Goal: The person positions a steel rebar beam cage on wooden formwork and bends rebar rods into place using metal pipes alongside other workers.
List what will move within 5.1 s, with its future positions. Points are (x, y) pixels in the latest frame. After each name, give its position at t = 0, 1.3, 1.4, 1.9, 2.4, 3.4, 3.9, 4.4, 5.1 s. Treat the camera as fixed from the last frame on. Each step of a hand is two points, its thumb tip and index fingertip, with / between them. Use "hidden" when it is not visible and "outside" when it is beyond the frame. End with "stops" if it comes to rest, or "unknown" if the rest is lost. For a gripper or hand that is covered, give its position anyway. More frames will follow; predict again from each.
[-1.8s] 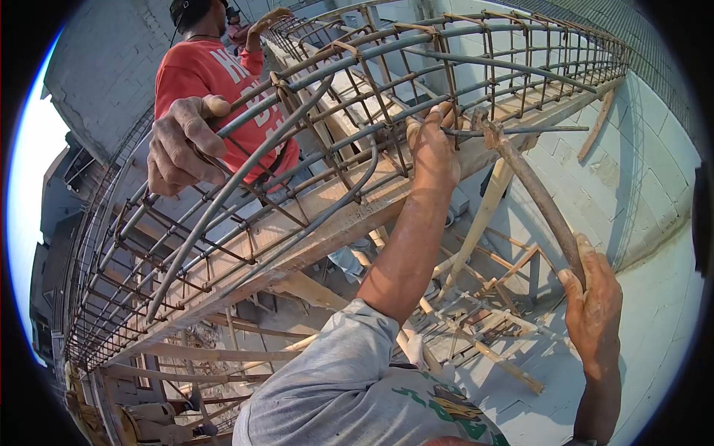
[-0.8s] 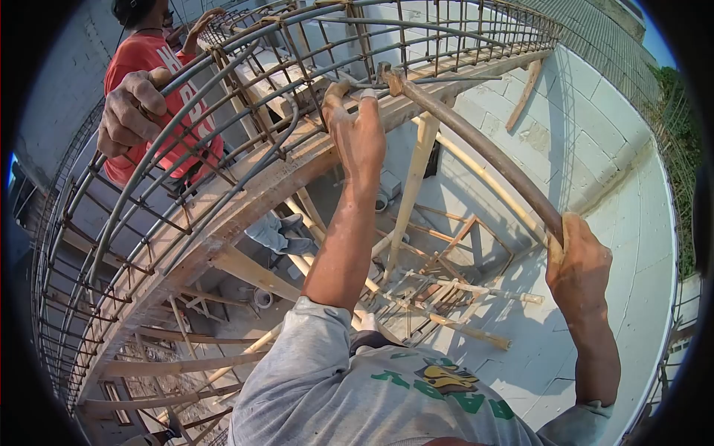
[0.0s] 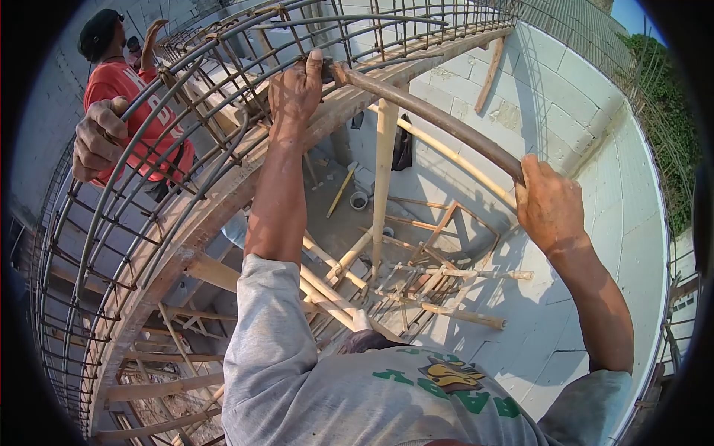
rusty brown rebar bending pipe: (437, 116) (433, 90) (436, 92) (438, 98) (441, 105) (497, 140) (497, 143) (453, 113) (453, 109)
left hand: (327, 49)/(311, 75) (320, 65)/(306, 77) (321, 66)/(308, 78) (327, 66)/(306, 84) (335, 74)/(308, 73) (462, 91)/(490, 108) (467, 89)/(487, 107) (472, 90)/(495, 112) (468, 86)/(500, 110)
right hand: (522, 179)/(530, 173) (518, 127)/(522, 124) (516, 134)/(520, 130) (518, 142)/(523, 136) (523, 155)/(529, 148) (525, 179)/(538, 169) unknown

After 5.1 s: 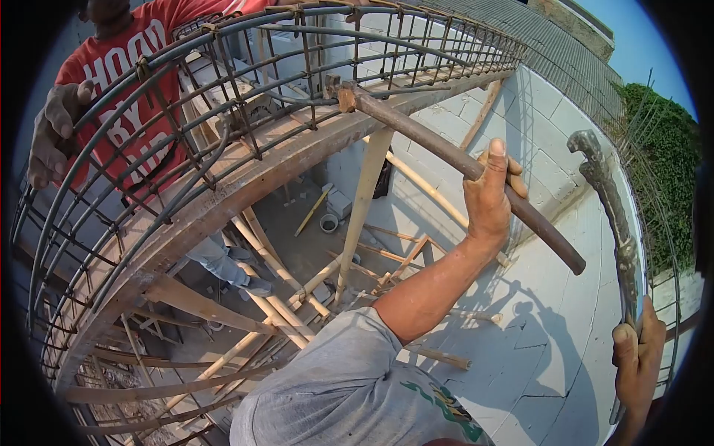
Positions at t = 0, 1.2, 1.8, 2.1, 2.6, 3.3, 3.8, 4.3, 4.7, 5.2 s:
rusty brown rebar bending pipe: (466, 165) (474, 173) (475, 174) (477, 175) (474, 179) (464, 163) (463, 169) (461, 166) (463, 162) (465, 160)
shiny chrome rebar bending pipe: (628, 273) (319, 282) (308, 267) (274, 271) (234, 231) (190, 291) stops
left hand: (490, 143)/(514, 172) (489, 148)/(504, 181) (484, 142)/(500, 177) (481, 143)/(495, 174) (484, 147)/(492, 178) (484, 143)/(495, 177) (301, 167)/(265, 163) (275, 139)/(246, 136) (265, 137)/(248, 135) (268, 137)/(252, 132)
right hand: (590, 338)/(604, 341) (285, 195)/(302, 205) (283, 176)/(292, 189) (267, 180)/(266, 193) (231, 153)/(233, 180) (525, 231)/(526, 201) (528, 229)/(535, 222) (537, 231)/(542, 223) (532, 225)/(537, 218) (528, 207)/(530, 202)

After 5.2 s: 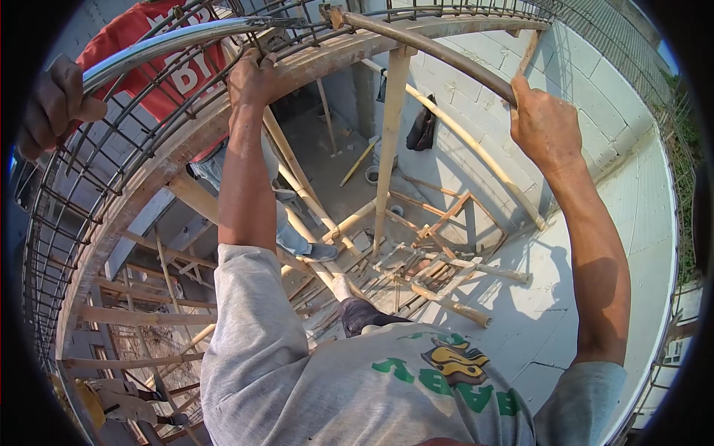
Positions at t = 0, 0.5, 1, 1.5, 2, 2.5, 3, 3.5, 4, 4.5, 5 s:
rusty brown rebar bending pipe: (441, 51) (437, 51) (436, 52) (435, 49) (436, 48) (435, 49) (425, 44) (435, 48) (433, 47) (433, 44) (439, 44)
left hand: (274, 51)/(264, 51) (274, 52)/(264, 55) (276, 57)/(265, 58) (275, 58)/(265, 57) (276, 58)/(265, 56) (276, 58)/(267, 59) (275, 69)/(263, 67) (276, 62)/(265, 59) (277, 60)/(273, 58) stops

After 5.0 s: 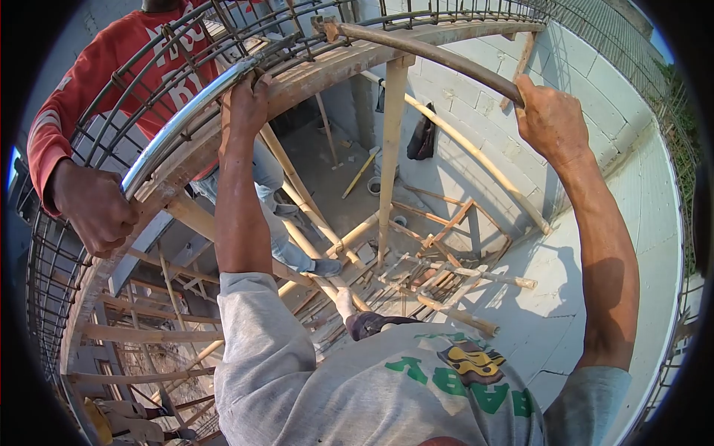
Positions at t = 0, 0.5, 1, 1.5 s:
left hand: (270, 74)/(266, 73) (268, 73)/(260, 71) (261, 67)/(253, 67) (260, 71)/(251, 68)
right hand: (522, 103)/(524, 96) (516, 94)/(517, 83) (511, 74)/(514, 71) (508, 80)/(508, 67)

